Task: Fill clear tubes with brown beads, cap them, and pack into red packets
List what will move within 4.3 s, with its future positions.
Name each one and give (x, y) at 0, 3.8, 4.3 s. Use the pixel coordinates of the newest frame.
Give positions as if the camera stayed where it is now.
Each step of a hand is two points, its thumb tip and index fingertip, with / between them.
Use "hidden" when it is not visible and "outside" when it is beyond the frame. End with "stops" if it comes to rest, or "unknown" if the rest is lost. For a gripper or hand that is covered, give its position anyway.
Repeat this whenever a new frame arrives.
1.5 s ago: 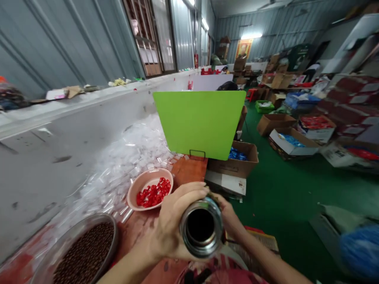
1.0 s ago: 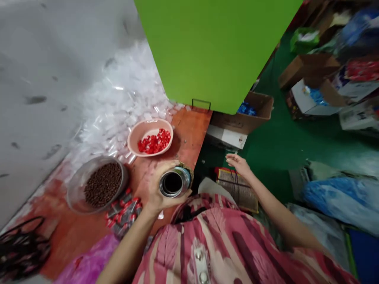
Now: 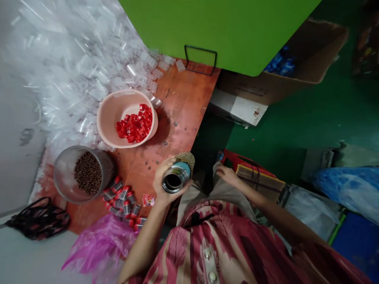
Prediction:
blue steel thermos in woven sleeve: (179, 171) (169, 132) (169, 132)
white thermos stopper: hidden (228, 151) (197, 141)
left hand: (191, 181)/(172, 164) (222, 144)/(223, 152) (180, 155)/(174, 150)
right hand: (218, 172)/(215, 169) (228, 159)/(228, 147) (201, 146)/(196, 135)

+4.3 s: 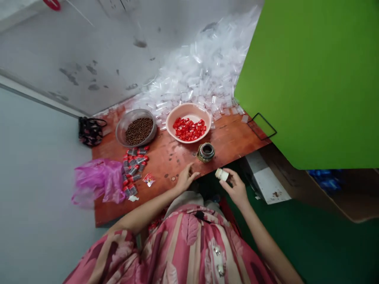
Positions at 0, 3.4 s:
blue steel thermos in woven sleeve: (205, 153) (218, 193)
white thermos stopper: (222, 174) (218, 193)
left hand: (202, 172)/(198, 165) (225, 205)/(218, 183)
right hand: (223, 180)/(225, 170) (245, 212)/(244, 199)

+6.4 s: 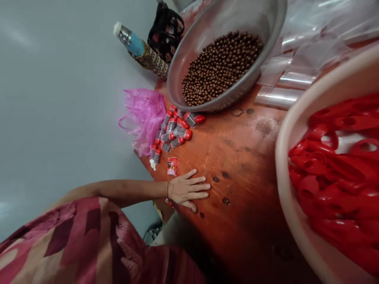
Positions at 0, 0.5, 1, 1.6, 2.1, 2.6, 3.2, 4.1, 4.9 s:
red printed packet: (173, 166) (173, 166) (173, 166) (173, 166) (173, 166) (175, 167) (156, 177) (150, 180) (155, 182)
red-capped clear tube of brown beads: hidden hidden hidden hidden hidden (159, 150) (159, 150) (176, 145) (154, 201)
left hand: (193, 211)/(206, 197) (197, 210)/(210, 196) (181, 209)/(186, 193) (156, 179)/(158, 169) (172, 172)/(174, 166) (174, 169)/(175, 164) (152, 180)/(162, 169) (148, 179)/(157, 179) (154, 175)/(156, 176)

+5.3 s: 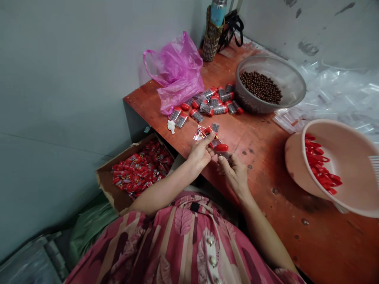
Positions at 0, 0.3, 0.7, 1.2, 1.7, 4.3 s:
red printed packet: (211, 137) (213, 139) (214, 140) (219, 139) (221, 140) hidden
left hand: (215, 133)/(212, 135) (217, 133)/(215, 135) (216, 132)/(214, 136) (227, 141)/(222, 144) (229, 148)/(224, 151) (134, 169)/(149, 166)
right hand: (220, 157)/(220, 157) (224, 156)/(224, 157) (223, 158)/(224, 158) (223, 157)/(225, 158) (222, 159)/(221, 161) (229, 195)/(225, 194)

